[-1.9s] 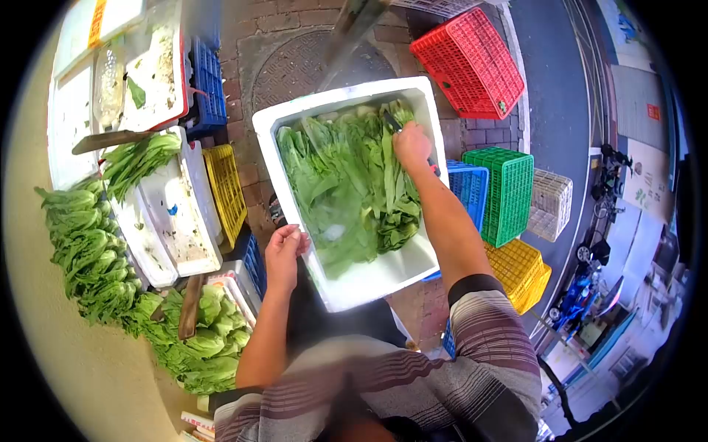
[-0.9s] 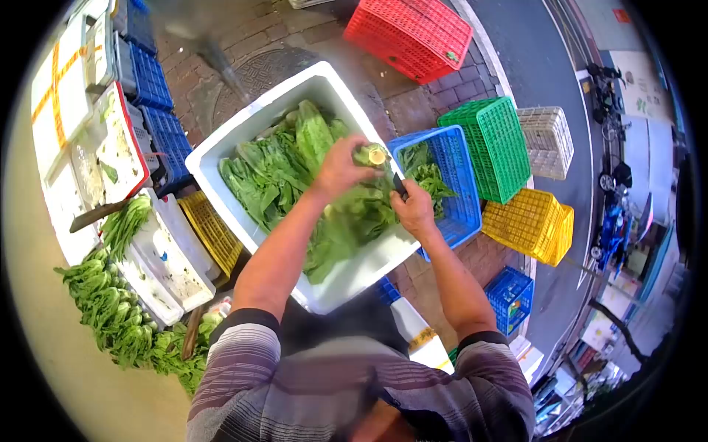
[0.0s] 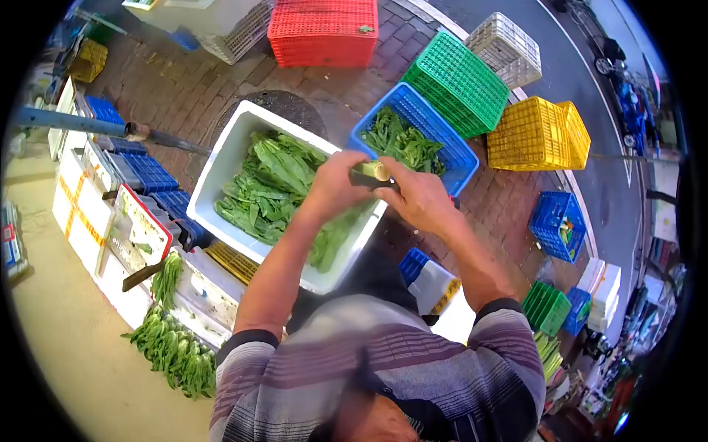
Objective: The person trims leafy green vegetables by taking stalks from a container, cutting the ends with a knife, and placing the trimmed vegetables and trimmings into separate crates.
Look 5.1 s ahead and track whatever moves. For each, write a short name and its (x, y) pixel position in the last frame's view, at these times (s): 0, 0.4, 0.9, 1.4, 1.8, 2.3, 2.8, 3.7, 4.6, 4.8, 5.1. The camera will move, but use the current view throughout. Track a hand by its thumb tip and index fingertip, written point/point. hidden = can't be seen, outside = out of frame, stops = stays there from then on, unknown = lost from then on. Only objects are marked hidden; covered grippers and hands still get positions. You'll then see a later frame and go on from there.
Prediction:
knife with red and black handle: (374, 181) hidden hidden hidden hidden hidden (470, 203) hidden (449, 219) (444, 213) (419, 211)
long-leaf lettuce head: (346, 210) (388, 209) (443, 206) (476, 190) (465, 166) (448, 141) (426, 162) (460, 222) (437, 157) (411, 141) (386, 143)
left hand: (371, 190)/(365, 159) (411, 199)/(405, 168) (449, 196)/(456, 173) (475, 183)/(482, 167) (460, 153)/(464, 134) (437, 135)/(429, 107) (418, 150)/(408, 121) (469, 204)/(468, 193) (423, 151)/(438, 159) (408, 156)/(420, 155) (396, 177)/(399, 166)
right hand: (381, 195)/(385, 163) (426, 202)/(424, 181) (479, 214)/(483, 192) (498, 194)/(497, 172) (507, 165)/(504, 153) (493, 159)/(491, 153) (487, 157)/(475, 166) (482, 211)/(482, 201) (443, 225)/(454, 205) (437, 214)/(445, 198) (406, 213)/(417, 196)

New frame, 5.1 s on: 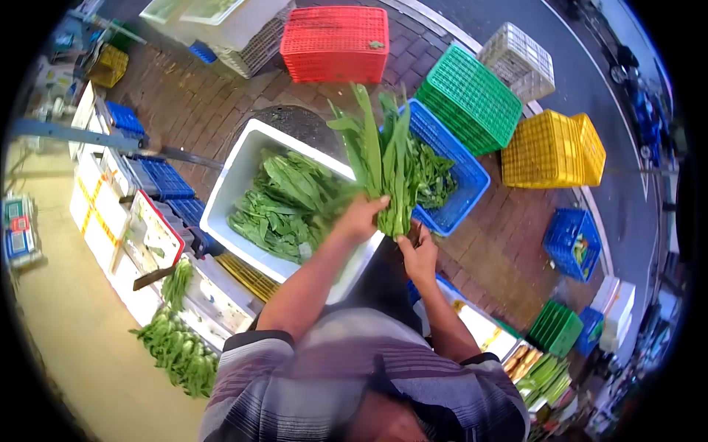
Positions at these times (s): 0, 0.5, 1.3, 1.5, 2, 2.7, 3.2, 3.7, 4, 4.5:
knife with red and black handle: (416, 234) (361, 244) (285, 256) (296, 248) (289, 257) (281, 162) (283, 219) (305, 239) (361, 228) (346, 224)
long-leaf lettuce head: (382, 166) (283, 201) (175, 306) (180, 295) (188, 293) (192, 299) stops
long-leaf lettuce head: hidden hidden hidden hidden hidden hidden (241, 222) (265, 228) (272, 230) (333, 252)
left hand: (389, 201)/(394, 190) (308, 232)/(308, 215) (181, 307)/(181, 300) (185, 286)/(186, 280) (191, 288)/(196, 284) (193, 295)/(197, 291) (229, 216)/(230, 207) (255, 217)/(248, 202) (275, 224)/(259, 199) (346, 241)/(342, 212)
right hand: (402, 235)/(415, 218) (338, 246)/(340, 225) (260, 250)/(265, 238) (272, 241)/(278, 231) (270, 238)/(273, 240) (285, 173)/(292, 166) (282, 230)/(282, 220) (301, 250)/(298, 237) (349, 207)/(343, 209) (357, 239)/(351, 201)

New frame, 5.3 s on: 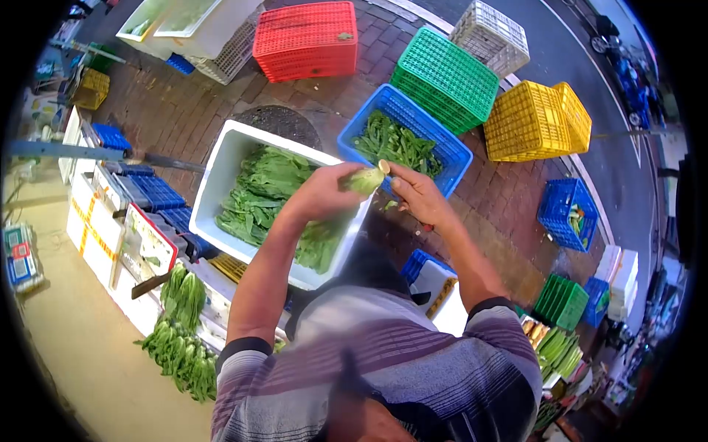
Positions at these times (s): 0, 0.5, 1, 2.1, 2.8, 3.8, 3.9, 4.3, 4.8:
knife with red and black handle: (396, 192) (418, 164) (416, 184) (406, 208) (455, 185) (418, 194) (417, 195) (428, 201) (404, 173)
long-leaf lettuce head: (345, 202) (378, 186) (362, 142) (356, 139) (360, 148) (354, 147) (354, 146) (358, 156) (358, 143)
left hand: (364, 199)/(369, 173) (398, 183)/(401, 154) (353, 147)/(375, 149) (345, 143)/(359, 139) (354, 148)/(369, 149) (356, 151)/(353, 144) (357, 151)/(354, 144) (352, 155)/(354, 150) (361, 151)/(360, 144)
right hand: (396, 182)/(385, 168) (408, 170)/(405, 155) (396, 177)/(406, 159) (401, 177)/(400, 177) (447, 172)/(446, 168) (408, 189)/(411, 191) (408, 189)/(410, 193) (429, 181)/(427, 182) (397, 177)/(402, 173)

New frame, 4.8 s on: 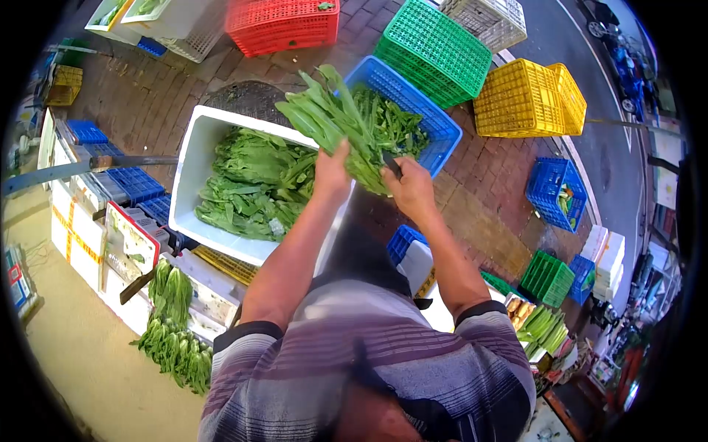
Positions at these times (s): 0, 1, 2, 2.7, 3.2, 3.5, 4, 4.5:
knife with red and black handle: (393, 167) (424, 190) (388, 171) (405, 213) (412, 191) (423, 187) (411, 187) (400, 188)
long-leaf lettuce head: (341, 130) (342, 141) (349, 137) (340, 148) (331, 151) (333, 152) (337, 141) (344, 141)
left hand: (344, 141)/(343, 131) (342, 148)/(340, 137) (350, 143)/(351, 135) (341, 148)/(340, 139) (332, 149)/(328, 141) (326, 148)/(321, 143) (335, 148)/(333, 140) (341, 151)/(338, 143)
right hand: (386, 172)/(391, 166) (411, 148)/(412, 148) (383, 178)/(386, 167) (394, 179)/(394, 180) (408, 171)/(407, 176) (425, 161)/(426, 165) (407, 176)/(410, 167) (385, 187)/(388, 186)

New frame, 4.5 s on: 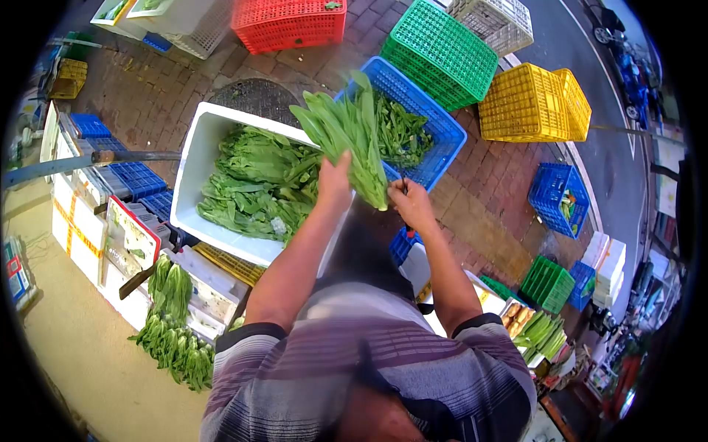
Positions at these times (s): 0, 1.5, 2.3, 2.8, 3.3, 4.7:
knife with red and black handle: (404, 190) (367, 183) (349, 206) (374, 215) (409, 218) (359, 211)
long-leaf lettuce head: (348, 141) (304, 145) (281, 167) (316, 139) (415, 112) (184, 361)
left hand: (346, 152)/(343, 143) (298, 156)/(295, 148) (267, 175)/(267, 167) (306, 142)/(309, 135) (373, 114)/(346, 111) (174, 363)/(182, 363)
right hand: (389, 189)/(392, 188) (355, 182)/(358, 184) (360, 165)/(355, 173) (369, 177)/(368, 171) (435, 177)/(422, 178) (338, 184)/(346, 197)

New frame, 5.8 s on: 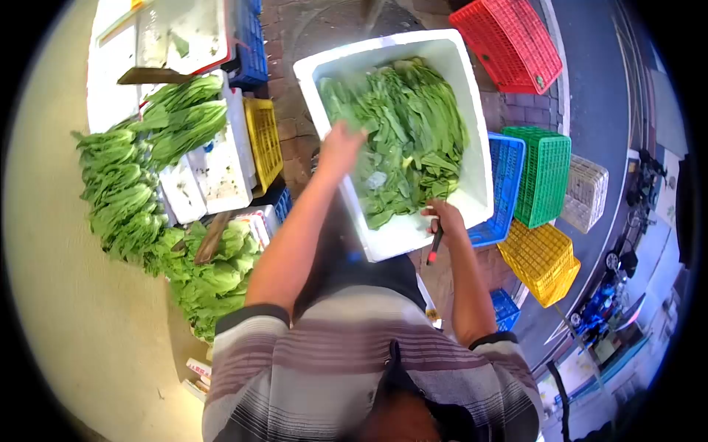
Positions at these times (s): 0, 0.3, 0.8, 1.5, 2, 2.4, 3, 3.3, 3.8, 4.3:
knife with red and black handle: (436, 240) (435, 270) (425, 282) (496, 241) (535, 246) (537, 259) (534, 294) (533, 270) (529, 291) (528, 271)
long-leaf lettuce head: hidden (365, 122) (369, 119) (442, 166) (481, 233) (491, 248) (507, 257) (510, 257) (502, 256) (517, 212)
left hand: (359, 134)/(347, 130) (342, 86)/(330, 89) (348, 93)/(330, 87) (453, 153)/(439, 119) (513, 243)/(526, 218) (522, 265)/(531, 248) (534, 274)/(539, 256) (539, 269)/(542, 245) (531, 265)/(535, 245) (520, 272)/(510, 267)
right hand: (435, 200)/(429, 203) (439, 241)/(427, 242) (429, 258)/(423, 254) (506, 212)/(498, 192) (538, 261)/(553, 228) (537, 274)/(545, 252) (558, 264)/(549, 251) (555, 266)/(547, 259) (547, 272)/(544, 259) (552, 255)/(554, 247)

